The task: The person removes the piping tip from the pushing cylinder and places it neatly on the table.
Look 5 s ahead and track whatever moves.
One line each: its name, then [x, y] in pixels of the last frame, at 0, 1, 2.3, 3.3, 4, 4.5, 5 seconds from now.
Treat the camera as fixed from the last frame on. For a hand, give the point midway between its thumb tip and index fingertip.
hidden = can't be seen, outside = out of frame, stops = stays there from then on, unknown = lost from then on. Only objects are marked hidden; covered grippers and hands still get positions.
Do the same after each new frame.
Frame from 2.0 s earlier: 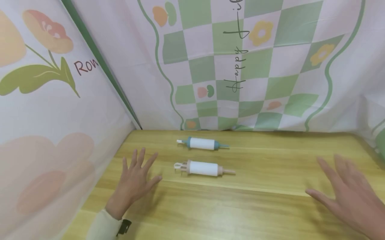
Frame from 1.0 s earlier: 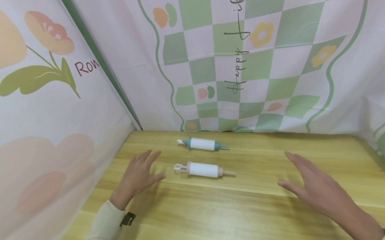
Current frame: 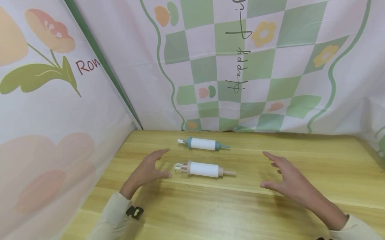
white piping cylinder with pink plunger end: [202, 169] [202, 169] [202, 169] [202, 169] [201, 170] [202, 167] [208, 165]
pink screw collar: [221, 172] [221, 172] [221, 172] [221, 172] [221, 172] [222, 169] [230, 165]
long pink piping tip: [230, 173] [230, 173] [230, 173] [230, 173] [228, 172] [230, 169] [239, 165]
left hand: [178, 162] [185, 164] [194, 168] [195, 167] [198, 169] [198, 167] [203, 165]
right hand: [270, 168] [253, 170] [239, 170] [228, 170] [228, 171] [228, 167] [236, 163]

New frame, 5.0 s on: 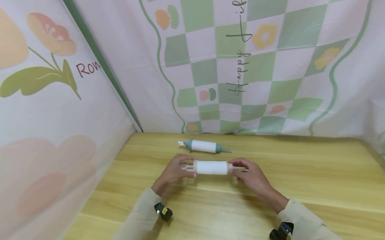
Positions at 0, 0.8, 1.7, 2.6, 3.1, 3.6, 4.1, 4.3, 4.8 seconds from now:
white piping cylinder with pink plunger end: [209, 167] [218, 165] [226, 167] [224, 165] stops
pink screw collar: [230, 168] [242, 166] [251, 168] [251, 167] stops
long pink piping tip: [239, 168] [252, 166] [263, 169] [261, 169] [262, 168] stops
left hand: [204, 168] [212, 166] [219, 164] stops
right hand: [236, 166] [250, 163] [259, 166] [258, 164] stops

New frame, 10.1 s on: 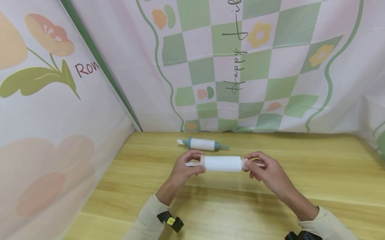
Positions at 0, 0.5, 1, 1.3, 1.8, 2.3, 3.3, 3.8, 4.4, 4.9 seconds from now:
white piping cylinder with pink plunger end: [218, 163] [219, 163] [217, 162] [215, 163] [210, 167] [205, 167] [200, 170] [200, 172] stops
long pink piping tip: [257, 165] [258, 164] [258, 165] [258, 165] [257, 165] [256, 164] [255, 166] [255, 167] [253, 168] [251, 169]
left hand: [213, 161] [212, 161] [210, 160] [208, 160] [204, 164] [200, 165] [197, 168] [197, 170] stops

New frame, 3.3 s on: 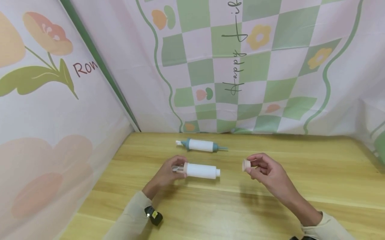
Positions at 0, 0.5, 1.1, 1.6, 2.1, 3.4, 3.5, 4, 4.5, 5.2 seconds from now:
pink screw collar: [247, 165] [246, 167] [244, 168] [242, 169] [242, 170] [240, 174] [240, 174] [238, 175] [237, 175] [235, 176]
long pink piping tip: [254, 167] [253, 169] [251, 170] [249, 171] [249, 172] [249, 177] [248, 177] [247, 177] [246, 177] [244, 178]
left hand: [195, 169] [195, 171] [193, 173] [192, 170] [193, 168] [212, 167] [215, 167] [231, 173] [239, 176] [243, 179]
right hand: [255, 164] [255, 165] [253, 167] [252, 167] [252, 169] [250, 175] [249, 175] [247, 174] [246, 175] [244, 176]

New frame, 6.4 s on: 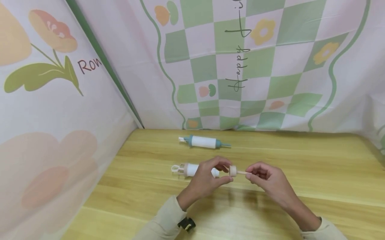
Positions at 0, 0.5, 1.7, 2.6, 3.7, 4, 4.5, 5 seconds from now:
pink screw collar: [233, 171] [234, 172] [233, 172] [234, 171] [236, 171] [237, 171] [238, 171] [243, 171]
long pink piping tip: [242, 173] [242, 174] [233, 172] [234, 172] [232, 172] [230, 172] [230, 170] [233, 170]
right hand: [254, 174] [253, 174] [246, 174] [245, 173] [245, 170] [246, 171] [246, 171] [252, 170]

